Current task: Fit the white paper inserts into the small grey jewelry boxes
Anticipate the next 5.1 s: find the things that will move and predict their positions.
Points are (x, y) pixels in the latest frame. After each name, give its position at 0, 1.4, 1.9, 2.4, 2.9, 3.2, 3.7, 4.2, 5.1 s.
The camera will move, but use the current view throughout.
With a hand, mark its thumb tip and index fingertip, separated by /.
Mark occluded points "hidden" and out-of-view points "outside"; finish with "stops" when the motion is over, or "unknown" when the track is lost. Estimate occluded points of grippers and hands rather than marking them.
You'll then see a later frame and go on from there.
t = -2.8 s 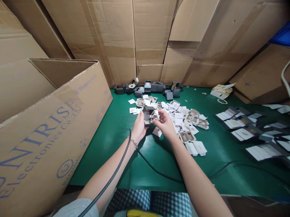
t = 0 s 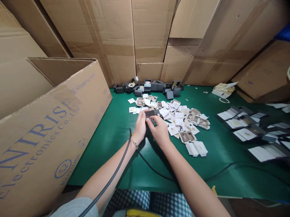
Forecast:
small grey jewelry box: (151, 115) (147, 112) (150, 112) (152, 114) (152, 115) (151, 113) (151, 114) (146, 110) (152, 107)
folded white paper insert: hidden (146, 117) (147, 115) (148, 117) (147, 116) (147, 116) (148, 117) (145, 112) (151, 112)
right hand: (148, 120)/(147, 120) (150, 121)/(146, 119) (150, 121)/(144, 118) (149, 122)/(144, 121) (150, 124)/(146, 124) (149, 122)/(143, 118) (149, 122)/(143, 122) (145, 124)/(138, 117) (153, 120)/(147, 114)

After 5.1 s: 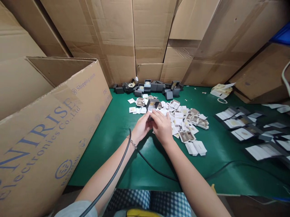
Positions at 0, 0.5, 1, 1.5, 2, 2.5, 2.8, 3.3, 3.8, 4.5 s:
small grey jewelry box: (152, 107) (149, 109) (147, 111) (149, 111) (153, 113) (142, 110) (144, 110) (143, 112) (146, 112) (154, 118)
folded white paper insert: (151, 112) (153, 115) (152, 117) (153, 116) (157, 116) (147, 113) (149, 113) (147, 115) (148, 114) (154, 119)
square white lid insert: hidden (157, 132) (157, 132) (157, 132) (157, 132) (157, 132) (157, 132) (156, 131) (164, 118) (159, 112)
left hand: (149, 111)/(152, 113) (152, 116)/(153, 113) (150, 118)/(150, 114) (151, 115)/(151, 110) (155, 116)/(153, 111) (148, 112)/(146, 110) (150, 114)/(147, 110) (151, 115)/(147, 111) (153, 116)/(149, 111) (155, 120)/(157, 120)
right hand: (153, 120)/(147, 114) (159, 115)/(156, 110) (153, 117)/(153, 113) (150, 118)/(153, 112) (154, 117)/(154, 113) (161, 119)/(159, 120) (155, 130)/(156, 125) (154, 134)/(155, 132) (163, 112)/(162, 118) (161, 115)/(158, 110)

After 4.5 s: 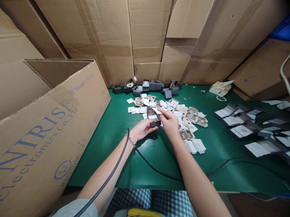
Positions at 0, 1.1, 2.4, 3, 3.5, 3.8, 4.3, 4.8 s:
small grey jewelry box: (153, 118) (153, 116) (156, 119) (157, 120) (153, 123) stops
folded white paper insert: (153, 118) (153, 120) (156, 122) (157, 125) (153, 129) stops
square white lid insert: (157, 111) (155, 112) (156, 116) (156, 115) (153, 120) (153, 121) (153, 121) hidden
left hand: (154, 120)/(156, 119) (156, 122)/(156, 121) (160, 125)/(158, 124) (154, 119)/(155, 121) (151, 120)/(152, 119) stops
right hand: (160, 114)/(157, 110) (161, 114)/(156, 111) (160, 116)/(154, 115) (157, 117)/(155, 117) (156, 121)/(154, 121) (156, 121)/(155, 123) (156, 121)/(154, 122) (157, 121)/(153, 118)

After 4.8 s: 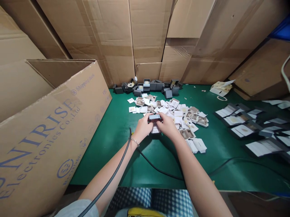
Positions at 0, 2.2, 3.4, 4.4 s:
small grey jewelry box: (155, 122) hidden (218, 104) (218, 104)
folded white paper insert: (155, 130) hidden (216, 105) (216, 105)
small grey jewelry box: (168, 93) (168, 93) (164, 102) (141, 114)
left hand: (151, 122)/(154, 114) (163, 132)/(165, 131) (135, 110)/(139, 105) (142, 111)/(143, 111)
right hand: (158, 121)/(154, 117) (191, 85)/(195, 81) (167, 104)/(164, 101) (163, 117)/(159, 120)

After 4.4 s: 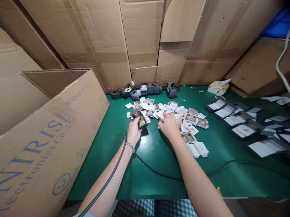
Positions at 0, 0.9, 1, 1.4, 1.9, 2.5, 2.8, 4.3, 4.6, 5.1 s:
small grey jewelry box: (140, 119) (144, 118) (144, 118) (149, 118) (142, 117) (147, 119) (148, 118) (152, 119) stops
square white lid insert: (161, 115) (154, 116) (155, 116) (156, 117) (150, 119) (148, 118) (151, 118) (152, 122) stops
left hand: (140, 117)/(142, 116) (147, 120)/(146, 115) (147, 120)/(147, 114) (153, 123)/(151, 112) (147, 119)/(143, 112) (150, 122)/(148, 116) (152, 123)/(147, 113) (155, 129)/(149, 112) (155, 128)/(150, 112) (154, 128)/(151, 114)
right hand: (162, 121)/(158, 124) (158, 116)/(156, 113) (157, 117)/(158, 111) (159, 114)/(159, 114) (153, 120)/(151, 119) (153, 120)/(151, 118) (154, 118)/(155, 115) (158, 123)/(152, 121) stops

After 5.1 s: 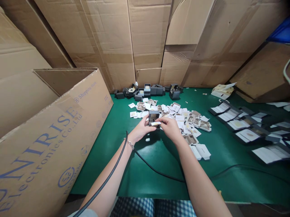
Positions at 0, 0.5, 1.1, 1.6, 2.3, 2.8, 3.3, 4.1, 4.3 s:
small grey jewelry box: (154, 119) (154, 120) (151, 124) (148, 120) (153, 122) (152, 126) (150, 127) (149, 120) (150, 122)
square white lid insert: (156, 124) (154, 123) (150, 126) (148, 121) (152, 121) (151, 123) (150, 120) (149, 115) (149, 118)
left hand: (157, 128)/(154, 114) (156, 128)/(154, 116) (153, 128)/(151, 118) (150, 126)/(149, 116) (153, 124)/(154, 118) (154, 122)/(153, 120) (155, 124)/(151, 122) (151, 119)/(152, 117) (152, 125)/(153, 120)
right hand: (161, 123)/(154, 122) (160, 124)/(154, 123) (157, 126)/(151, 125) (151, 124)/(154, 116) (153, 127)/(151, 122) (152, 130)/(150, 125) (154, 130)/(150, 127) (154, 119)/(150, 120) (152, 122)/(150, 122)

